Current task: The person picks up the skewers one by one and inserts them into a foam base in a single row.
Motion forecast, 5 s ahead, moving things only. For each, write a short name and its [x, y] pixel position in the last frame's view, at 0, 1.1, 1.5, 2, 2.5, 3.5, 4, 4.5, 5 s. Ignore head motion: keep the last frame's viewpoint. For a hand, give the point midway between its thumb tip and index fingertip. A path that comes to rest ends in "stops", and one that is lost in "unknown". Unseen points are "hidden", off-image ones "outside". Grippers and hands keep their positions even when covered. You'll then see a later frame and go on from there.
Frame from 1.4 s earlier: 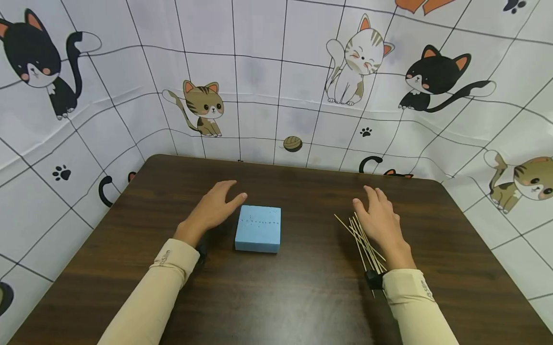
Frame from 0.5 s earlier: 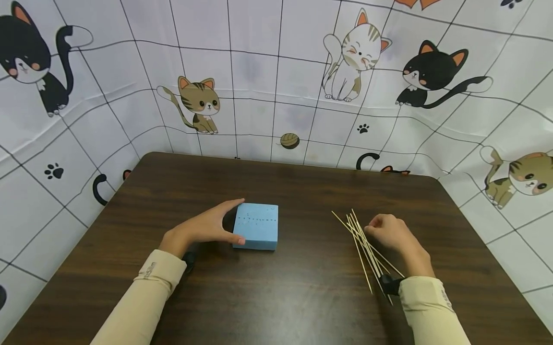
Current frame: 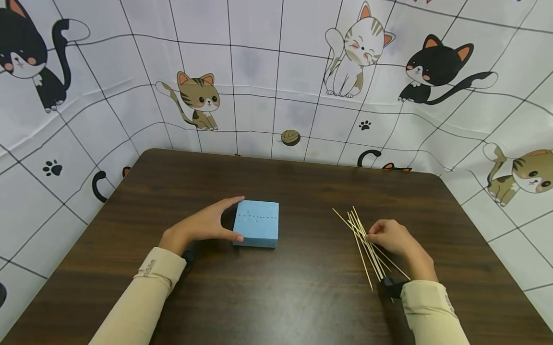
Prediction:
thin wooden skewer: hidden [376, 244] [378, 237] [362, 221] [333, 201] [269, 176] [250, 181] [248, 183] [244, 184]
right hand: [365, 237] [367, 238] [365, 226] [352, 210] [326, 190] [265, 173] [246, 176] [243, 179] [238, 184]

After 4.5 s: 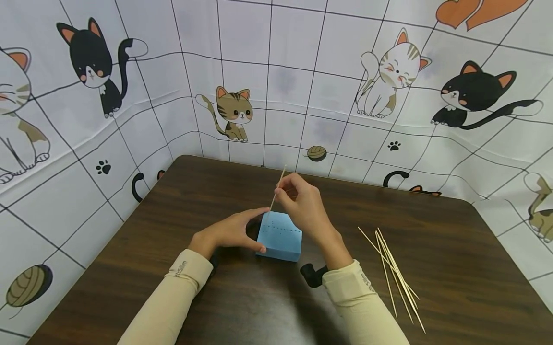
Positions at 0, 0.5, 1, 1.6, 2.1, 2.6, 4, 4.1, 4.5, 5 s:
thin wooden skewer: hidden hidden hidden hidden hidden hidden [386, 274] [386, 274] [385, 272] [389, 263]
right hand: [274, 190] [268, 195] [267, 198] [277, 197] [317, 206] [358, 224] [378, 263] [378, 263] [378, 262] [384, 256]

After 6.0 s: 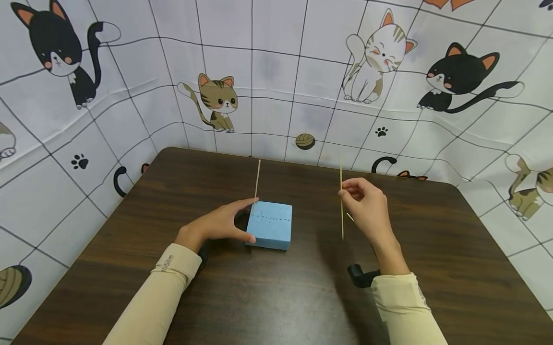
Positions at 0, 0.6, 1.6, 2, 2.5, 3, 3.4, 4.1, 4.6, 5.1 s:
thin wooden skewer: [341, 196] [310, 186] [269, 180] [267, 181] [264, 186] stops
right hand: [338, 189] [308, 177] [266, 179] [263, 180] [262, 187] [260, 190] [269, 189] [312, 198] [354, 217] [368, 240]

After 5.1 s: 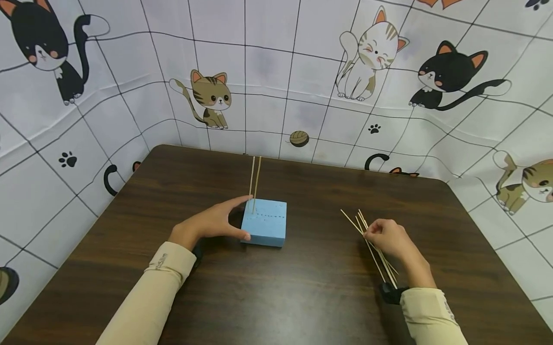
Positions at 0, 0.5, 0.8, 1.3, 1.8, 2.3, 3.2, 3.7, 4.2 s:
thin wooden skewer: hidden [371, 251] [373, 250] [377, 243] [366, 224] [344, 205] [296, 182] [271, 181] [266, 181]
right hand: [362, 236] [364, 244] [364, 245] [370, 238] [359, 217] [338, 197] [293, 178] [268, 177] [262, 178]

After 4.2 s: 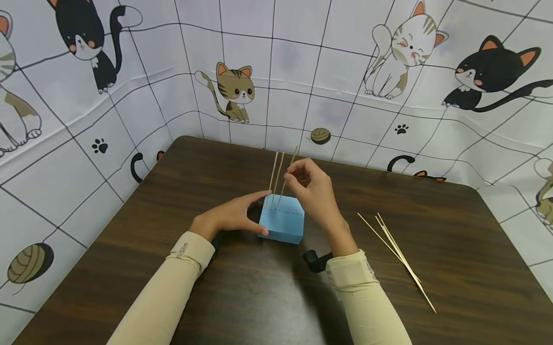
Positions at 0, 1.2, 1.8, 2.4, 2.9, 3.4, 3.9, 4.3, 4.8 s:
right hand: [284, 174] [281, 184] [292, 185] [345, 199] [384, 225] [396, 244] [391, 250] stops

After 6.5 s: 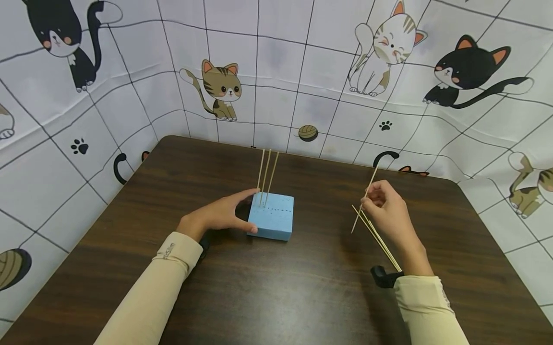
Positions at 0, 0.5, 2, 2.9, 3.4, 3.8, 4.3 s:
thin wooden skewer: [365, 196] [334, 190] [278, 175] [275, 179] stops
right hand: [361, 197] [331, 190] [275, 177] [272, 183] [273, 183] [289, 185] [334, 199]

